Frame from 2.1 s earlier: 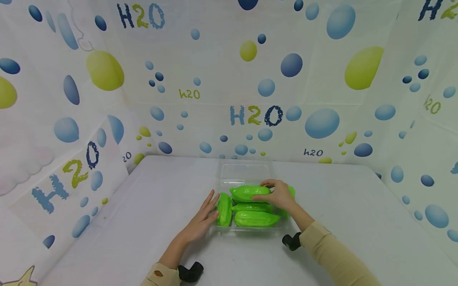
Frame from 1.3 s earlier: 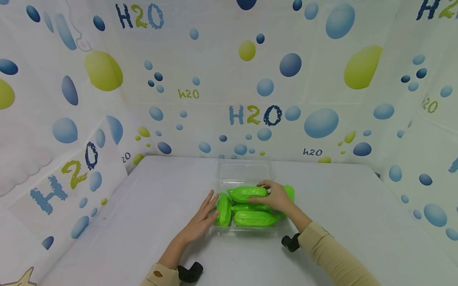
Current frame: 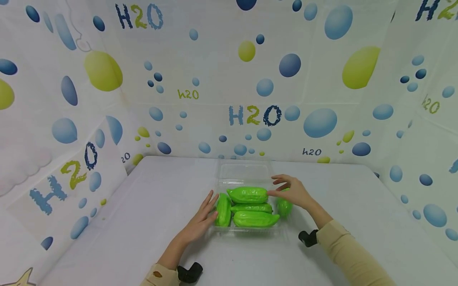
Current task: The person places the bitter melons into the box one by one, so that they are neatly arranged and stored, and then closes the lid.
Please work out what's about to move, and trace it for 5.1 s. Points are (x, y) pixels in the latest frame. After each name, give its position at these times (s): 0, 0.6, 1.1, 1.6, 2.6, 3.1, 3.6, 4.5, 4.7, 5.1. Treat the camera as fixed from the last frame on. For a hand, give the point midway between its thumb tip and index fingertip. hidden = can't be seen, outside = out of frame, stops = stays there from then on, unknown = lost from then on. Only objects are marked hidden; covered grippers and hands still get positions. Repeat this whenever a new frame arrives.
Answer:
green bitter melon: (285, 204) (285, 204) (285, 204) (285, 204) (288, 207) (290, 208) (294, 210) (301, 200) (303, 199) (303, 197)
right hand: (264, 185) (274, 183) (278, 183) (279, 185) (283, 199) (287, 204) (293, 205) (302, 196) (303, 195) (303, 193)

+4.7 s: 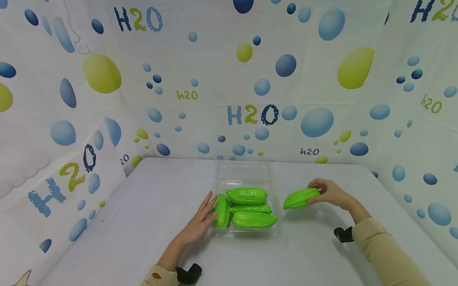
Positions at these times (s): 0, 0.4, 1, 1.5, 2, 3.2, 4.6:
green bitter melon: (302, 198) (303, 195) (295, 193) (286, 193) (274, 192) (251, 199) (251, 203)
right hand: (302, 195) (303, 193) (296, 191) (286, 190) (274, 189) (251, 198) (251, 202)

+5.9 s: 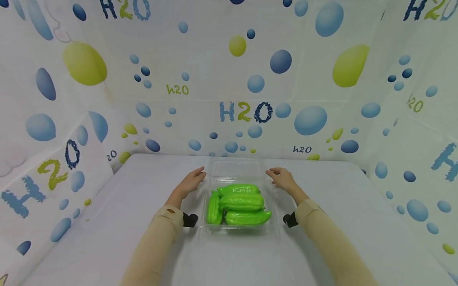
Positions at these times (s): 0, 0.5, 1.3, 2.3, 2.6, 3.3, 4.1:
clear plastic box with hinged lid: (238, 197) (238, 196) (239, 186) (239, 202) (239, 203) stops
left hand: (199, 170) (203, 173) (202, 172) (199, 180) (199, 186) (196, 212) (199, 224)
right hand: (262, 170) (263, 174) (265, 172) (268, 181) (269, 187) (274, 214) (273, 227)

